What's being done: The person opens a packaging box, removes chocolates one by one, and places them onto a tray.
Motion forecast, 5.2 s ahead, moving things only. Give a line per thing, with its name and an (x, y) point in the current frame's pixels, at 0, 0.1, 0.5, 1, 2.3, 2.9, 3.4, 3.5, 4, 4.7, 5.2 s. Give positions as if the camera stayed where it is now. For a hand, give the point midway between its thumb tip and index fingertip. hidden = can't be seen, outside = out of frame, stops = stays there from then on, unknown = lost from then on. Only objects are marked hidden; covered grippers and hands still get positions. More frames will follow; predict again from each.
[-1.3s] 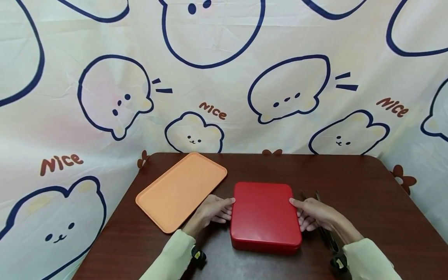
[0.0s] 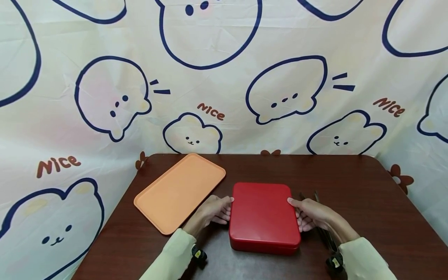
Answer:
red square tin lid: (264, 213) (264, 213) (264, 213) (264, 213) (265, 213) (264, 212) (264, 213) (265, 212) (264, 205) (267, 178) (267, 160)
left hand: (228, 205) (228, 205) (228, 205) (229, 205) (231, 201) (231, 200) (231, 200) (231, 200) (230, 191) (228, 166) (228, 161)
right hand: (287, 207) (287, 207) (287, 208) (286, 206) (279, 192) (280, 190) (284, 193) (284, 192) (284, 185) (296, 163) (298, 152)

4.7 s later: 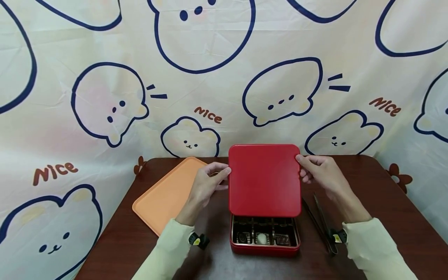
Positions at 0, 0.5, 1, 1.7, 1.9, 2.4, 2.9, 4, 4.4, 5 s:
red square tin lid: (265, 180) (264, 162) (263, 167) (259, 168) stops
left hand: (226, 169) (225, 164) (225, 166) (227, 168) (226, 169) (228, 169) (230, 171) (232, 175) stops
right hand: (293, 164) (294, 154) (290, 161) (283, 168) (280, 170) (280, 173) (281, 174) (279, 178) stops

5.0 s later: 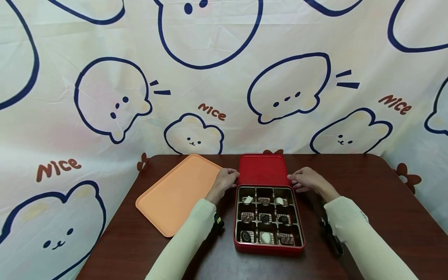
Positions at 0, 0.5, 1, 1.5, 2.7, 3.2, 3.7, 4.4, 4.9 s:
orange plastic tray: (182, 194) (182, 194) (182, 194) (182, 194) (182, 194) (182, 195) (185, 197) (188, 198) (190, 201)
metal tongs: (324, 224) (324, 224) (324, 224) (324, 224) (325, 223) (327, 222) (330, 212) (334, 198) (327, 190)
left hand: (234, 173) (228, 173) (208, 169) (182, 168) (166, 178) (163, 179) (161, 180) (165, 179) (167, 185)
right hand: (285, 178) (296, 180) (311, 190) (322, 208) (319, 224) (321, 224) unknown

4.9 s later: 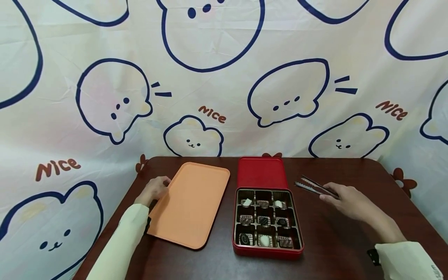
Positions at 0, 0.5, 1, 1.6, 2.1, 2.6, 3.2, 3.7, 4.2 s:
orange plastic tray: (189, 203) (190, 206) (191, 208) (193, 210) stops
metal tongs: (326, 193) (319, 191) (316, 190) (307, 196) (300, 195) (294, 197) (290, 197) stops
left hand: (165, 187) (164, 192) (165, 195) (165, 198) stops
right hand: (315, 195) (307, 195) (305, 195) (301, 203) (296, 203) (294, 204) stops

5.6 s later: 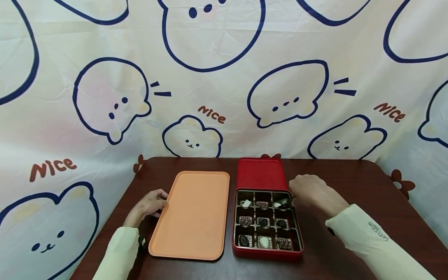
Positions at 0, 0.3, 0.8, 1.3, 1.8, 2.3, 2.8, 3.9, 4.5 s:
metal tongs: (289, 201) (290, 199) (294, 197) (298, 193) (297, 189) (282, 182) (265, 174) (235, 173) (230, 176)
round white chocolate: (277, 205) (277, 204) (278, 201) (277, 202) (276, 198) (263, 191) (247, 183) (222, 181) (218, 183)
right hand: (293, 202) (294, 200) (295, 204) (297, 200) (297, 196) (283, 187) (265, 179) (236, 179) (231, 180)

